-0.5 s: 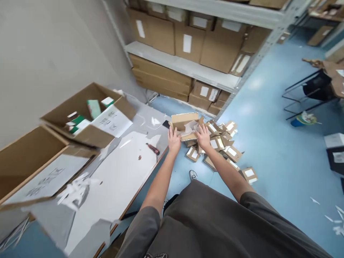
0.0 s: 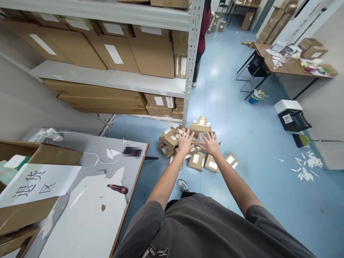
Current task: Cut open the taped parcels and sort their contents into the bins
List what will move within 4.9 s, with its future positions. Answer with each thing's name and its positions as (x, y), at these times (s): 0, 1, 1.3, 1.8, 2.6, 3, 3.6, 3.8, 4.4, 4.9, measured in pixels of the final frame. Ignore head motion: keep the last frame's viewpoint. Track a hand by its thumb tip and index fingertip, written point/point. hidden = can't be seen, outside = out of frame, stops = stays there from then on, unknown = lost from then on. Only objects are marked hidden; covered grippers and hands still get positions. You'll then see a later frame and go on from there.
taped cardboard parcel with white labels: outside outside outside outside outside outside outside (66, 257) (81, 246) (81, 245)
left hand: (193, 145)/(194, 133) outside outside outside outside outside outside outside outside outside
right hand: (202, 144)/(202, 135) outside outside outside outside outside (75, 257)/outside (92, 236)/(74, 234) (108, 226)/(99, 211) (104, 228)/(100, 214)

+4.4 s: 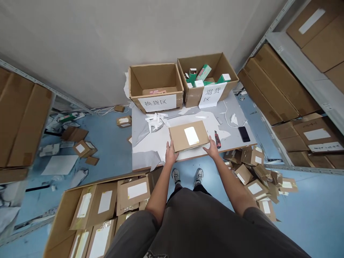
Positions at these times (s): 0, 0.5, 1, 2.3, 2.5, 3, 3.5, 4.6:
taped cardboard parcel with white labels: (189, 136) (189, 136) (188, 136) (188, 132) (190, 131) (196, 136) (193, 139) (187, 136)
left hand: (178, 152)/(172, 140) (181, 151)/(175, 139) (181, 151)/(174, 140) (186, 147)/(182, 135) (186, 146)/(182, 134) (184, 149)/(176, 139) (186, 152)/(180, 141) (185, 151)/(175, 137)
right hand: (203, 146)/(209, 135) (202, 145)/(206, 136) (201, 147)/(203, 136) (197, 145)/(196, 135) (198, 144)/(196, 135) (188, 148)/(181, 140) (204, 150)/(205, 138) (191, 150)/(190, 137)

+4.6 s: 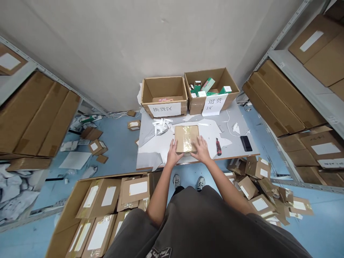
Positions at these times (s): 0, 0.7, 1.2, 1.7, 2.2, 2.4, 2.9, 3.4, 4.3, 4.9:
taped cardboard parcel with white labels: (187, 139) (187, 139) (186, 142) (183, 134) (184, 135) (185, 133) (187, 134) (186, 131) (186, 141) (186, 138)
left hand: (184, 153)/(177, 140) (183, 153)/(173, 141) (179, 135)/(173, 128) (179, 136)/(172, 128) (182, 151)/(178, 141) (181, 148)/(178, 140) (180, 127)/(175, 121) (181, 145)/(178, 133) (179, 128)/(177, 123) (184, 156)/(181, 145)
right hand: (190, 152)/(190, 141) (194, 152)/(199, 140) (191, 133)/(197, 130) (190, 131)/(193, 125) (191, 150)/(191, 141) (191, 147)/(191, 139) (191, 124)/(194, 119) (192, 143)/(193, 133) (188, 126)/(190, 122) (191, 154)/(192, 144)

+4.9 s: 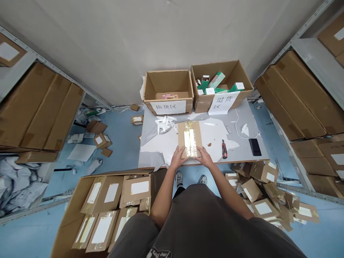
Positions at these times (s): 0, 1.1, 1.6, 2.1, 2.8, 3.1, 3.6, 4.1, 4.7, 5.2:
taped cardboard parcel with white labels: (190, 140) (186, 130) (187, 129) (186, 148) (184, 140) (184, 140) (183, 138) (183, 139) (184, 139) (185, 141)
red and black utility knife: (224, 149) (224, 149) (224, 149) (224, 149) (224, 149) (224, 149) (228, 147) (231, 146) (228, 140) (183, 130)
left hand: (187, 159)/(184, 146) (178, 128)/(173, 121) (180, 142)/(178, 133) (178, 136)/(172, 129) (183, 157)/(178, 143) (183, 159)/(180, 146) (182, 157)/(178, 145) (182, 158)/(177, 146) (181, 163)/(178, 148) (180, 138)/(177, 127)
right hand: (194, 157)/(196, 146) (193, 124)/(197, 116) (194, 142)/(196, 132) (190, 132)/(192, 128) (190, 150)/(193, 137) (192, 158)/(192, 145) (220, 153)/(225, 141) (223, 149)/(226, 148) (220, 145)/(223, 142) (188, 132)/(189, 126)

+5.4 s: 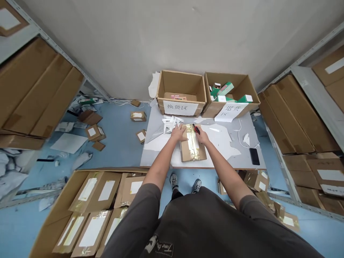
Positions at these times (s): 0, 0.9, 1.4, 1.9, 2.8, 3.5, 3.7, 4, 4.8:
taped cardboard parcel with white labels: (192, 143) (186, 152) (186, 148) (188, 147) (188, 148) (188, 148) (188, 148) (188, 150) (191, 152)
red and black utility knife: (197, 130) (178, 141) (188, 149) (204, 161) (214, 167) (212, 168) (213, 168) (213, 165) (222, 163)
left hand: (188, 141)/(185, 127) (183, 148)/(170, 139) (181, 148)/(170, 139) (182, 147)/(170, 139) (181, 147)/(171, 139) (189, 166)/(195, 157) (190, 167)/(196, 157) (196, 170)/(198, 157) (204, 166)/(203, 152)
right hand: (196, 133)/(196, 127) (180, 143)/(176, 136) (188, 151)/(185, 146) (206, 164)/(200, 158) (213, 168)/(208, 160) (209, 167)/(205, 160) (209, 167)/(206, 160) (210, 164)/(207, 159) (217, 160)/(213, 156)

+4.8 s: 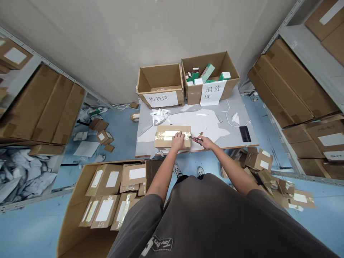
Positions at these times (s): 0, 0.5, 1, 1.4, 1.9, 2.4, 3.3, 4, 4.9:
red and black utility knife: (198, 141) (198, 146) (197, 146) (202, 142) (200, 141) (195, 138) (196, 135) (197, 131) (188, 132)
left hand: (186, 149)/(185, 136) (186, 148)/(184, 135) (187, 147)/(184, 135) (182, 135)/(183, 130) (182, 136)/(184, 126) (183, 135)/(184, 128) (184, 137)/(183, 130) (178, 145)/(180, 130) (170, 132)/(158, 129)
right hand: (198, 141)/(195, 139) (196, 144)/(194, 142) (196, 145)/(195, 143) (200, 140)/(200, 138) (200, 137)/(199, 139) (196, 140)/(195, 138) (196, 137)/(194, 135) (197, 134)/(196, 131) (186, 133)/(186, 131)

